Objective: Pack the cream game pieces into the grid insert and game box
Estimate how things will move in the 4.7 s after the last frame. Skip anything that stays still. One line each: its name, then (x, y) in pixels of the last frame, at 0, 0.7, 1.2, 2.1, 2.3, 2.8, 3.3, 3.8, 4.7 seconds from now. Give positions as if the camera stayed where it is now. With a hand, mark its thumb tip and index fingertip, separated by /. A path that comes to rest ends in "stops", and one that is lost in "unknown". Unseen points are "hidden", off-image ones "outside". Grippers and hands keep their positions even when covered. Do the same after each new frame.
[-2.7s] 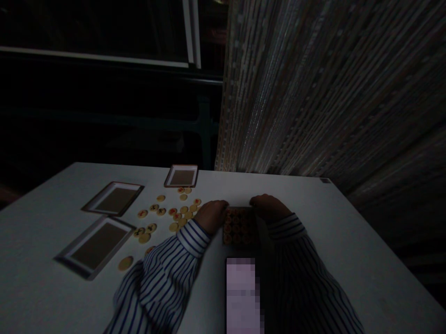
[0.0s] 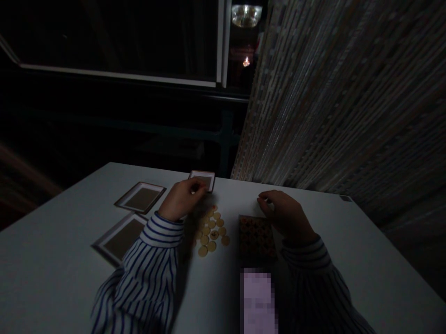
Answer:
round cream game piece with red character: hidden (169, 251) (169, 251) (171, 252) (171, 252) (171, 251) (168, 248) (169, 248) (192, 246)
left hand: (206, 187)/(206, 188) (167, 183)/(168, 179) (164, 190)/(167, 184) (171, 257)/(172, 243) (171, 258)/(171, 244) (172, 255)/(171, 246) (170, 253)/(169, 241) (171, 254)/(169, 240) (195, 251)/(194, 240)
right hand: (260, 201)/(259, 198) (238, 199)/(238, 194) (208, 216)/(208, 215) (197, 251)/(196, 243) (192, 257)/(194, 248) (192, 259)/(193, 248) (198, 247)/(199, 236) (209, 239)/(209, 227) (235, 234)/(231, 220)

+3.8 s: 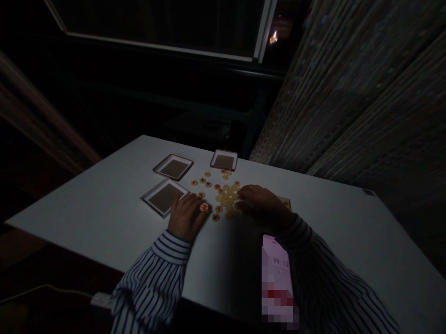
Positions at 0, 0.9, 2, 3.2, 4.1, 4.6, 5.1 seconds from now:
round cream game piece with red character: (204, 207) (225, 207) (264, 187) (296, 184) (304, 188) stops
left hand: (205, 212)/(204, 201) (227, 211)/(225, 203) (266, 190)/(265, 183) (296, 190)/(297, 180) (305, 185)/(304, 187) (300, 183)/(299, 185) (300, 183)/(300, 184)
right hand: (240, 204)/(238, 196) (264, 202)/(259, 192) (294, 193)/(289, 181) (303, 185)/(298, 184) (310, 189)/(302, 187) (310, 188)/(301, 186) (307, 188)/(299, 185)

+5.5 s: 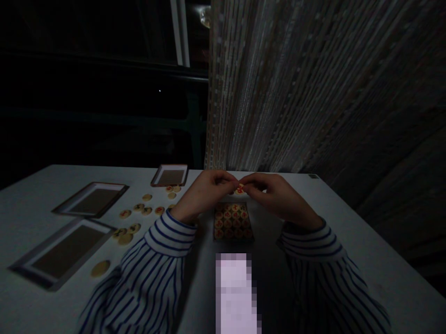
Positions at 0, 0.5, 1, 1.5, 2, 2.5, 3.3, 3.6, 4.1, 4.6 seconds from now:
left hand: (239, 184)/(240, 186) (239, 183)/(238, 180) (237, 181)/(237, 178) (236, 182)/(238, 177) (238, 184)/(239, 179) (237, 184)/(239, 178) (239, 187)/(243, 184) (244, 190)/(244, 187) (244, 188)/(241, 189) (240, 186)/(240, 191)

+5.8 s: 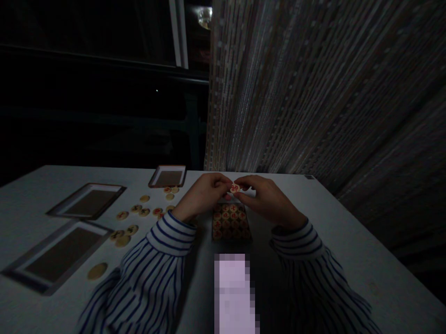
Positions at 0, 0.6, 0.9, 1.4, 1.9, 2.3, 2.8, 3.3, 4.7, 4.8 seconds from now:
round cream game piece with red character: (235, 188) (239, 180) (244, 185) (244, 192) (242, 199) (242, 203) (242, 205) stops
left hand: (233, 184)/(234, 187) (225, 183)/(227, 179) (219, 190)/(219, 183) (216, 202)/(218, 199) (217, 207)/(217, 208) stops
right hand: (237, 193)/(233, 186) (242, 185)/(238, 178) (246, 189)/(241, 184) (245, 196)/(242, 192) (244, 201)/(243, 201) (245, 205)/(243, 203) stops

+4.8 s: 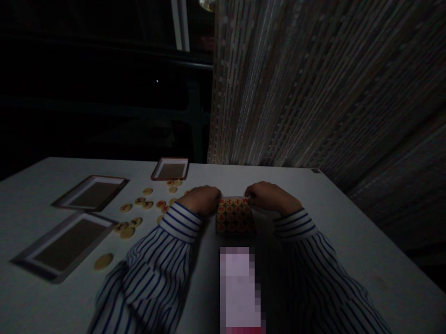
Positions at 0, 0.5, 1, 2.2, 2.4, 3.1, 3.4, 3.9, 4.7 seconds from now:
left hand: (219, 202)/(220, 202) (220, 202)/(219, 202) (220, 202)/(219, 202) (220, 202)/(220, 204) (222, 201)/(220, 203) (222, 195)/(224, 183) (214, 223)/(214, 209) (218, 238)/(221, 224) (219, 238)/(221, 222)
right hand: (250, 200)/(248, 197) (250, 201)/(246, 198) (251, 202)/(247, 198) (250, 201)/(248, 198) (253, 198)/(250, 196) (266, 204)/(261, 197) (258, 229)/(254, 210) (257, 236)/(251, 216) (256, 234)/(248, 220)

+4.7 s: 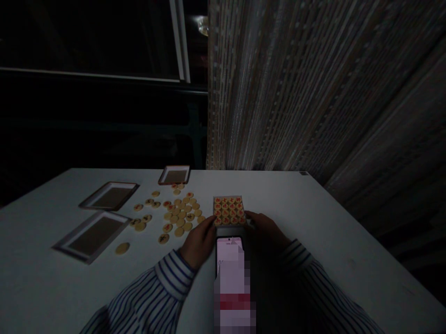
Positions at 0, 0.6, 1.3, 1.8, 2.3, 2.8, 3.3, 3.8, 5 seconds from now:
left hand: (215, 227)/(217, 216) (215, 227)/(217, 215) (214, 226)/(217, 215) (213, 225)/(215, 214) (208, 218)/(212, 210) (204, 217)/(208, 210) (203, 217)/(208, 210) (203, 217)/(207, 210) (166, 189)/(167, 181)
right hand: (246, 225)/(241, 215) (246, 224)/(241, 214) (245, 223)/(239, 214) (248, 220)/(246, 209) (247, 212)/(244, 207) (233, 213)/(235, 215) (227, 211)/(231, 213) (226, 211)/(230, 212) (210, 183)/(211, 183)

